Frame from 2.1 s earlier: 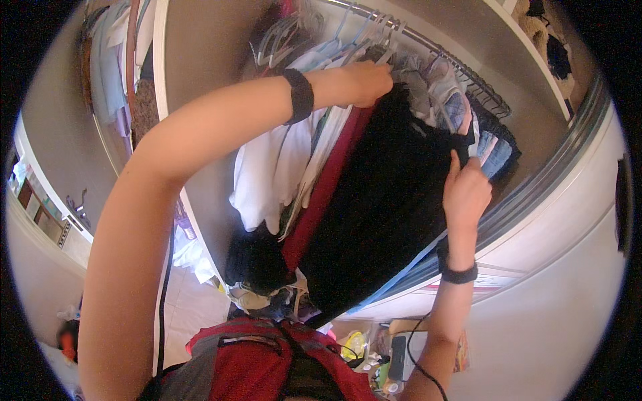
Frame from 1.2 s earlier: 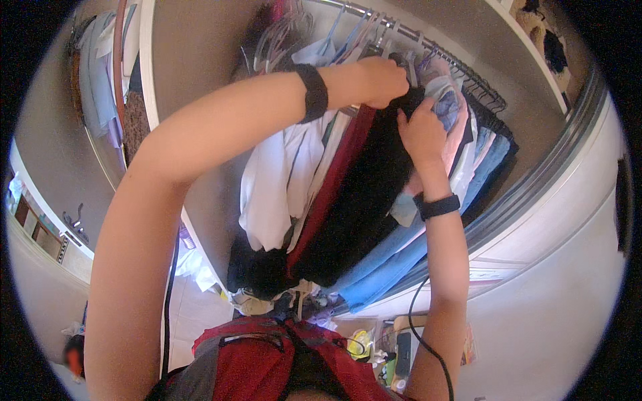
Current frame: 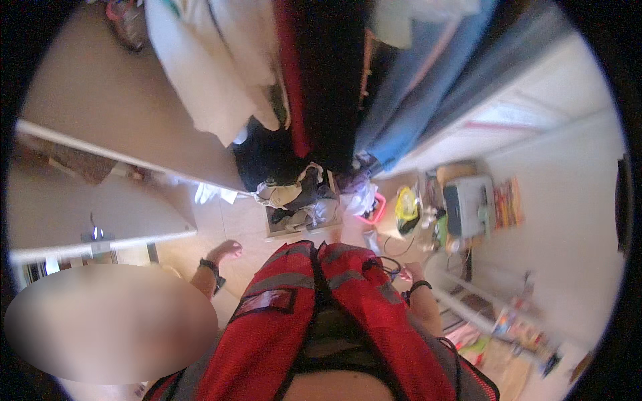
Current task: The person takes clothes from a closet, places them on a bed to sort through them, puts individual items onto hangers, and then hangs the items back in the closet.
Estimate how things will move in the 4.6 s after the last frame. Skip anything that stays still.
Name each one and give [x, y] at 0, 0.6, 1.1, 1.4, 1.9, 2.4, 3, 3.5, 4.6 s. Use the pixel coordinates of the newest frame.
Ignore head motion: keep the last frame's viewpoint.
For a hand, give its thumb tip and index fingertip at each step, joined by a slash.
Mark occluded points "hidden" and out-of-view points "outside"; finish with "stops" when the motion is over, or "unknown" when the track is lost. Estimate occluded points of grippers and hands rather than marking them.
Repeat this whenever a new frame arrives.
white floral blouse on a hanger: hidden [311, 398] [311, 398] [311, 398] [311, 398] [311, 398] [311, 398] [312, 392] [342, 386]
left hand: [242, 250]/[242, 249] [294, 231]/[292, 232] [318, 267]/[317, 266] [338, 308]/[337, 306] [366, 332]/[364, 329] [374, 351]/[371, 349] [348, 368]/[346, 365] [347, 377]/[346, 374] outside
right hand: [402, 263]/[400, 265] [317, 351]/[317, 352] [302, 363]/[297, 362] [306, 384]/[303, 381] [281, 374]/[278, 370] [286, 389]/[284, 387] outside outside outside

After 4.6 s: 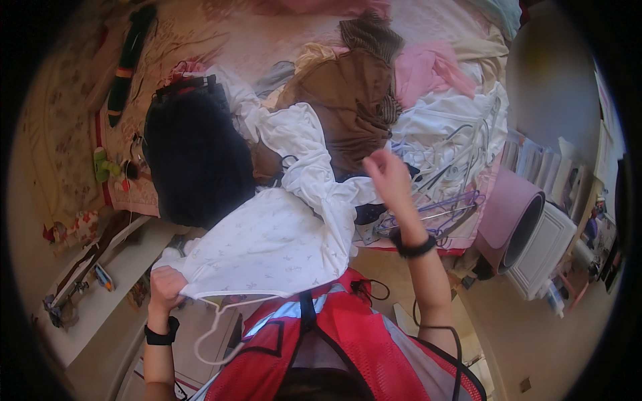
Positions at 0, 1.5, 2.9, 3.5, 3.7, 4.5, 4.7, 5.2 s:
white floral blouse on a hanger: [266, 246] [283, 253] [352, 174] stops
plain white top: [316, 165] [332, 175] hidden outside [432, 380] [438, 372] [462, 347] [368, 95]
navy dotted camisole: [369, 213] hidden [375, 392] [307, 225] [364, 239] [314, 225] stops
left hand: [190, 290]/[182, 286] [211, 295]/[205, 293] [310, 332]/[332, 311] [300, 381]/[313, 379] [256, 349]/[266, 344] [256, 358]/[263, 348] [246, 346]/[250, 333] [232, 239]/[188, 202]
right hand: [365, 162]/[374, 160] [347, 187]/[350, 163] unknown

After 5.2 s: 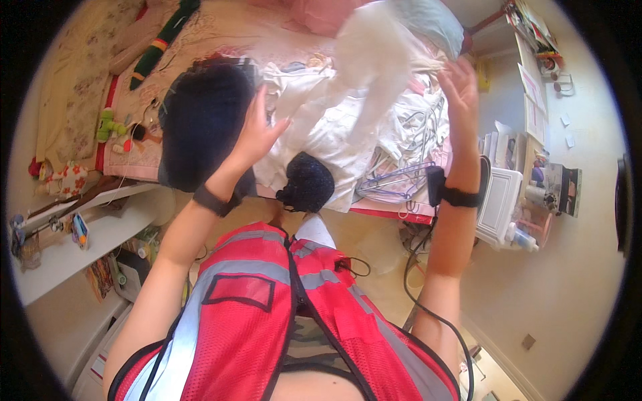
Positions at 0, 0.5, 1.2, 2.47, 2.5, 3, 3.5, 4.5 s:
plain white top: [361, 70] [305, 99] stops
white and grey hanger: hidden [415, 136] [415, 136] [404, 145] [402, 144] [373, 127] [337, 152] [364, 144]
left hand: [284, 118]/[264, 86] [287, 203]/[284, 200] [290, 200]/[289, 200] [291, 202]/[291, 202] [290, 203]/[290, 203] [307, 147]/[316, 155] [303, 171]/[307, 172] [303, 198]/[295, 193]
right hand: [443, 73]/[457, 57] [405, 181]/[402, 183] [383, 134]/[382, 136] [420, 154]/[424, 158] [422, 153]/[425, 158] [378, 136]/[382, 138] [360, 168]/[362, 139] [381, 191]/[377, 176]

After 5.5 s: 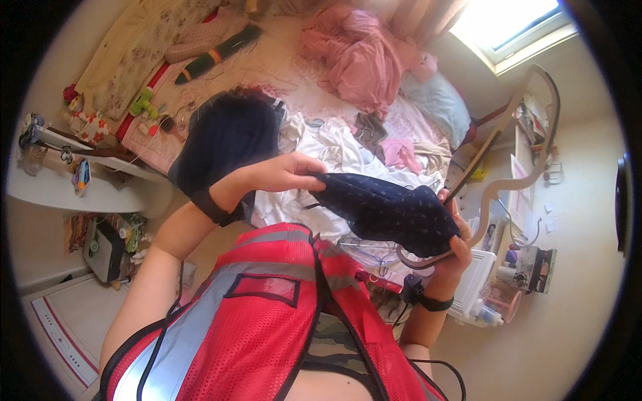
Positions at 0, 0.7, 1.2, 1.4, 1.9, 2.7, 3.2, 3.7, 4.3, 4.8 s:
navy dotted camisole: [391, 211] [394, 219] [397, 199] [387, 213] [373, 206] [356, 201] [353, 219] stops
white and grey hanger: [492, 180] [512, 203] [529, 175] [520, 169] [491, 179] [434, 217] [400, 200] [360, 169] [376, 184] [363, 188]
left hand: [325, 188]/[329, 188] [478, 141]/[431, 149] [494, 211]/[482, 196] [454, 197]/[446, 183] [462, 153]/[459, 145] [450, 172]/[446, 162] [429, 217]/[423, 201] [428, 199]/[422, 186] [359, 177]/[348, 169] [342, 174]/[342, 172]
right hand: [455, 245]/[450, 218] [460, 271]/[458, 256] [471, 234]/[464, 180] [487, 256]/[462, 242] [459, 268]/[439, 213] [461, 289]/[445, 253] [431, 218]/[425, 218] [395, 196]/[395, 185] [419, 203]/[421, 200] [408, 196]/[399, 195]

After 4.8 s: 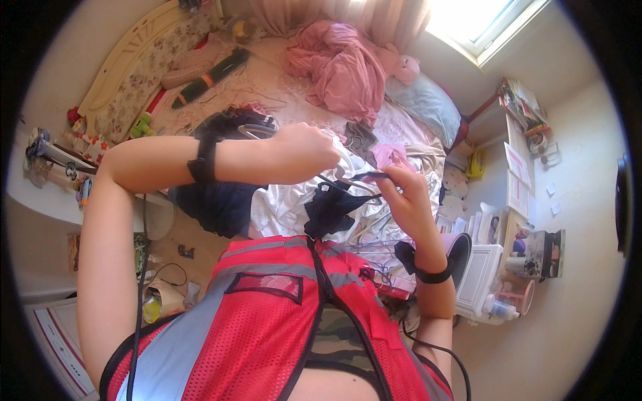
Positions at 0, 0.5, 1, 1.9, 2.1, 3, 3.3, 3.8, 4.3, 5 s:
navy dotted camisole: [333, 209] [342, 203] [357, 211] [366, 201] [367, 203] [347, 203] [363, 215] [360, 219] [327, 177] [329, 180]
white and grey hanger: [336, 175] [345, 168] [332, 122] [356, 145] [356, 149] [363, 134] [400, 114] [465, 116] [417, 143] [407, 137]
left hand: [313, 164]/[314, 161] [317, 146]/[309, 139] [280, 99]/[280, 108] [300, 125]/[301, 138] [299, 124]/[300, 138] [327, 102]/[336, 87] [337, 210]/[335, 202] [336, 179]/[339, 186] [305, 93]/[330, 94] [330, 99]/[341, 105]
right hand: [381, 176]/[373, 177] [438, 176]/[430, 158] [440, 189]/[435, 189] [450, 153]/[466, 151] [451, 163]/[466, 157] [427, 154]/[434, 162] [470, 143]/[469, 161] [528, 162]/[521, 186] [480, 182]/[480, 200] [459, 172]/[461, 187]

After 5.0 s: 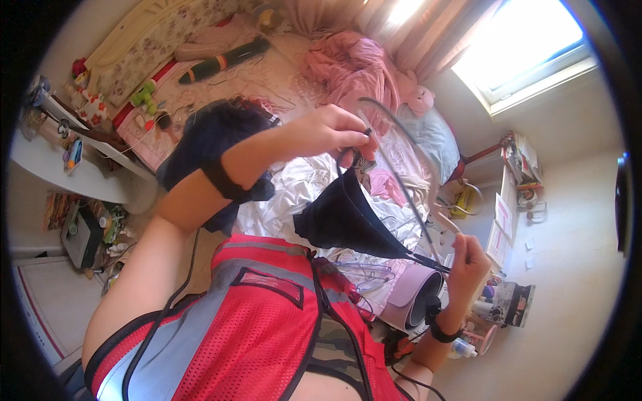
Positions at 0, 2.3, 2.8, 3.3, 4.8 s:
plain white top: [296, 170] [296, 170] [296, 170] [296, 170] [300, 195]
navy dotted camisole: [341, 219] [462, 261] [376, 289] [309, 272] [328, 253]
white and grey hanger: [421, 190] hidden [564, 292] [346, 315] [342, 309]
left hand: [365, 141]/[372, 148] [318, 211]/[332, 202] [261, 246]/[270, 245] [263, 229]/[267, 227] [294, 243]/[288, 243]

